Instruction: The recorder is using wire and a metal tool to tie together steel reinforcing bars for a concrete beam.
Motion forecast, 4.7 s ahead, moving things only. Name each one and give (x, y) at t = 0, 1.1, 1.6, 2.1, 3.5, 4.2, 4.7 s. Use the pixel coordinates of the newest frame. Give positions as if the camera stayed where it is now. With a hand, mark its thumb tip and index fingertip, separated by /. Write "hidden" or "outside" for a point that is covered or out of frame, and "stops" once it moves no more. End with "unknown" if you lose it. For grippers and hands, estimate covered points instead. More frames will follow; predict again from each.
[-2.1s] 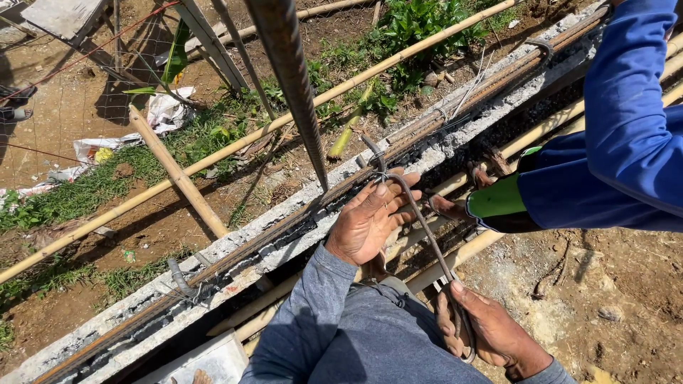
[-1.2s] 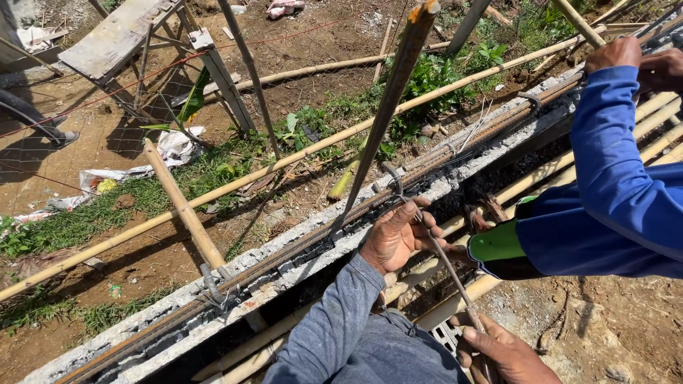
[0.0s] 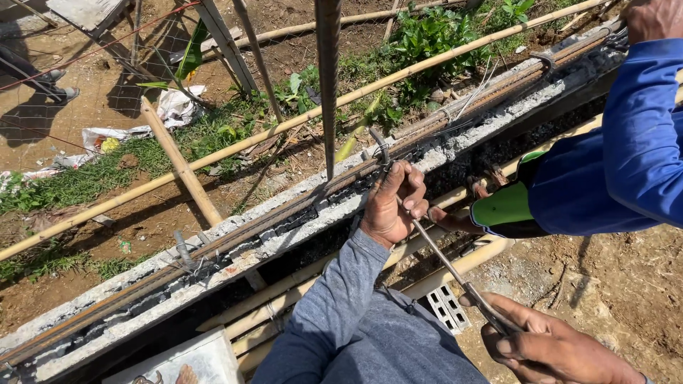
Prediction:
hooked metal tying tool: (450, 267) (430, 238) (433, 235) (428, 237) (465, 234) (445, 217) (434, 221)
left hand: (395, 168)/(405, 172) (402, 173)/(408, 177) (393, 184)/(400, 174) (406, 183)/(397, 186) (391, 194)/(364, 176) (381, 185)/(365, 195) (366, 202)/(349, 186)
right hand: (501, 342)/(477, 300) (463, 294)/(453, 286) (470, 278)/(473, 254) (444, 295)/(435, 292) (462, 291)/(454, 283) (450, 262)/(444, 258) (442, 260)/(439, 259)

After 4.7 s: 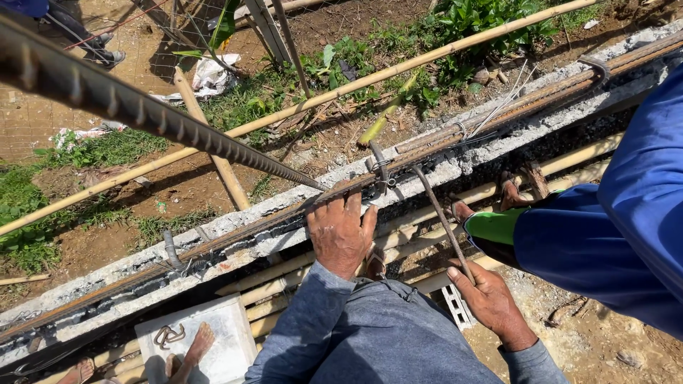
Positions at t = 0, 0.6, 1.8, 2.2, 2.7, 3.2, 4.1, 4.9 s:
hooked metal tying tool: (448, 230) (439, 236) (449, 242) (414, 200) (391, 195) (357, 103) (416, 124) (423, 108)
thin tie wire: hidden hidden hidden hidden (31, 374) (31, 374) (66, 359) (32, 372)
left hand: (373, 212)/(356, 194) (394, 199)/(372, 201) (402, 193)/(379, 193) (347, 255)/(343, 237) (248, 296)/(249, 287) (128, 341)/(123, 340) (90, 346)/(93, 349) (52, 368)/(59, 368)
right hand: (452, 274)/(449, 270) (449, 272)/(449, 286) (462, 291)/(472, 305) (390, 266)/(400, 265) (352, 217)/(368, 209) (363, 153)/(391, 165) (389, 130)/(403, 136) (402, 115)/(417, 124)

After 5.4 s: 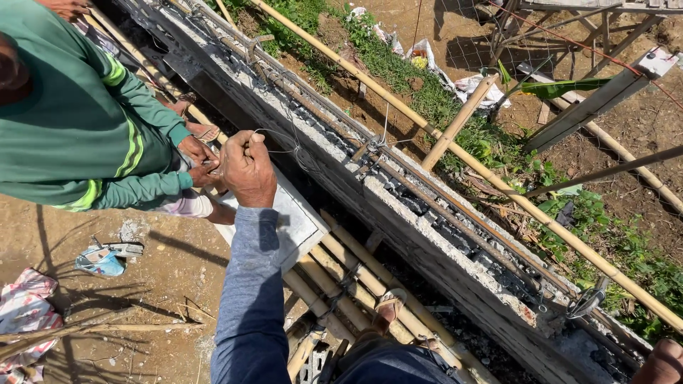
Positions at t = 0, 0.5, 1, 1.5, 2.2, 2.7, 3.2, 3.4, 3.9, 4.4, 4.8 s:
hooked metal tying tool: (647, 342) (584, 310) (518, 275) (528, 295) (438, 341) (462, 327) (507, 381) outside outside outside outside
thin tie wire: (280, 137) (365, 225) (466, 347) (480, 378) (440, 375) outside outside outside outside outside outside
left hand: (253, 138)/(250, 136) (341, 186)/(344, 183) (469, 243)/(477, 245) (471, 284)/(503, 287) (416, 334)/(420, 326) (446, 321)/(458, 328) (508, 355)/(516, 345) (514, 373)/(527, 369) (533, 338)/(542, 345) (528, 362)/(532, 359) (552, 361)/(558, 344)

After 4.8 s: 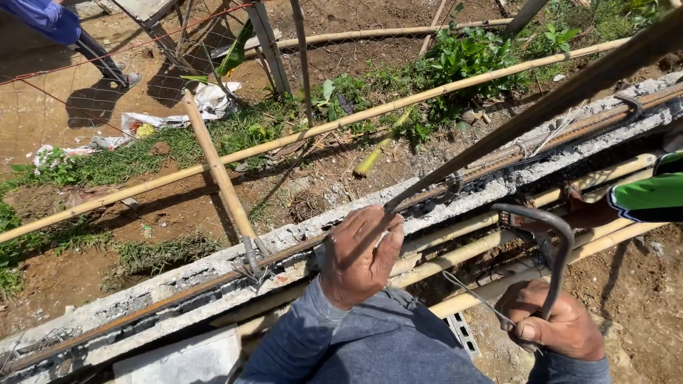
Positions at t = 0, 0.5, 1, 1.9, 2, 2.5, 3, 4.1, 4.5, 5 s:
hooked metal tying tool: (562, 256) (559, 154) (544, 147) (534, 142) (532, 142) (527, 144) (530, 155) (532, 191) (504, 207) (516, 222)
thin tie wire: (475, 295) (503, 164) (493, 172) (488, 151) (485, 154) (482, 173) (487, 182) (491, 212) (468, 235) (473, 240)
left hand: (399, 234)/(393, 215) (411, 240)/(400, 211) (415, 256)/(400, 219) (417, 260)/(400, 224) (418, 260)/(400, 224) (417, 259)/(398, 225) (417, 248)/(405, 216) (417, 250)/(412, 230) (485, 220)/(486, 198) (494, 231)/(497, 204)
right hand: (521, 320)/(511, 322) (500, 207)/(491, 204) (496, 202)/(484, 202) (490, 200)/(482, 201) (489, 199)/(482, 201) (487, 199)/(481, 201) (491, 194)/(483, 194) (518, 246)/(504, 254) (488, 268)/(479, 276) (488, 276)/(481, 278)

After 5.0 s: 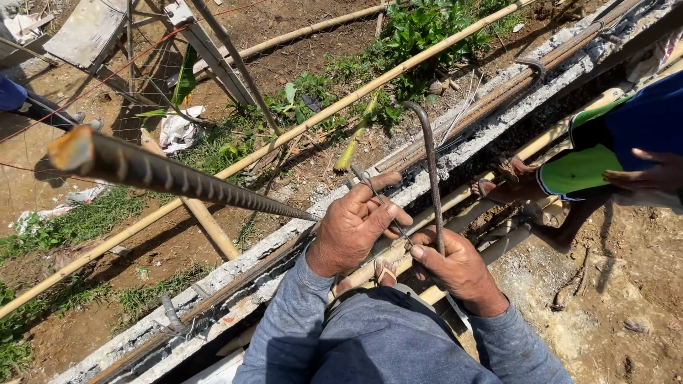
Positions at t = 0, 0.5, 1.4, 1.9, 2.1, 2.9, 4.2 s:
hooked metal tying tool: (434, 190) (442, 207) (397, 207) (375, 216) (376, 205) (369, 215) (345, 243)
thin tie wire: (391, 217) (411, 244) (415, 261) (379, 246) (379, 226) hidden (381, 193)
left hand: (394, 207)/(400, 178) (403, 228)/(402, 191) (398, 241)/(423, 217) (379, 236)/(391, 241) (367, 232)/(379, 239) (404, 249)/(409, 261) (350, 275)/(353, 253)
right hand: (416, 248)/(413, 250) (433, 263)/(425, 265) (423, 257)/(412, 260) (404, 242)/(401, 237) (402, 242)/(399, 240) (405, 255)/(392, 253) (421, 214)/(417, 203)

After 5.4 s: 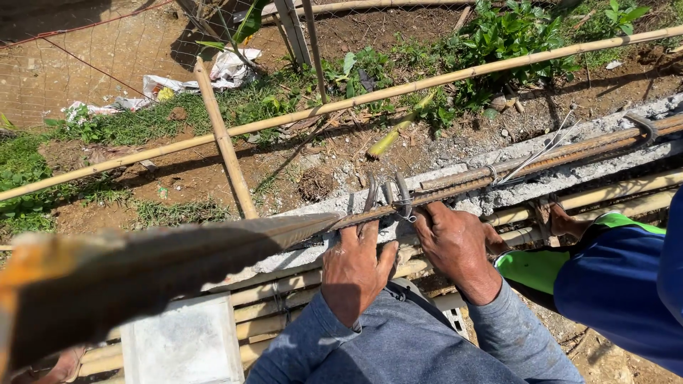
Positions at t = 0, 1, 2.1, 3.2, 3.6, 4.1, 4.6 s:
hooked metal tying tool: (369, 203) (375, 191) (377, 189) (374, 188) (373, 188) (371, 189) (375, 186)
left hand: (395, 246)/(372, 221) (399, 223)/(386, 211) (400, 223)/(388, 203) (407, 224)/(388, 208) (406, 225)/(389, 209) (405, 224)/(386, 214) (393, 219)/(381, 217)
right hand: (418, 214)/(426, 216) (418, 221)/(414, 208) (425, 206)/(422, 183) (421, 201)/(410, 198) (415, 206)/(407, 195) (411, 204)/(400, 190) (411, 223)/(412, 206)

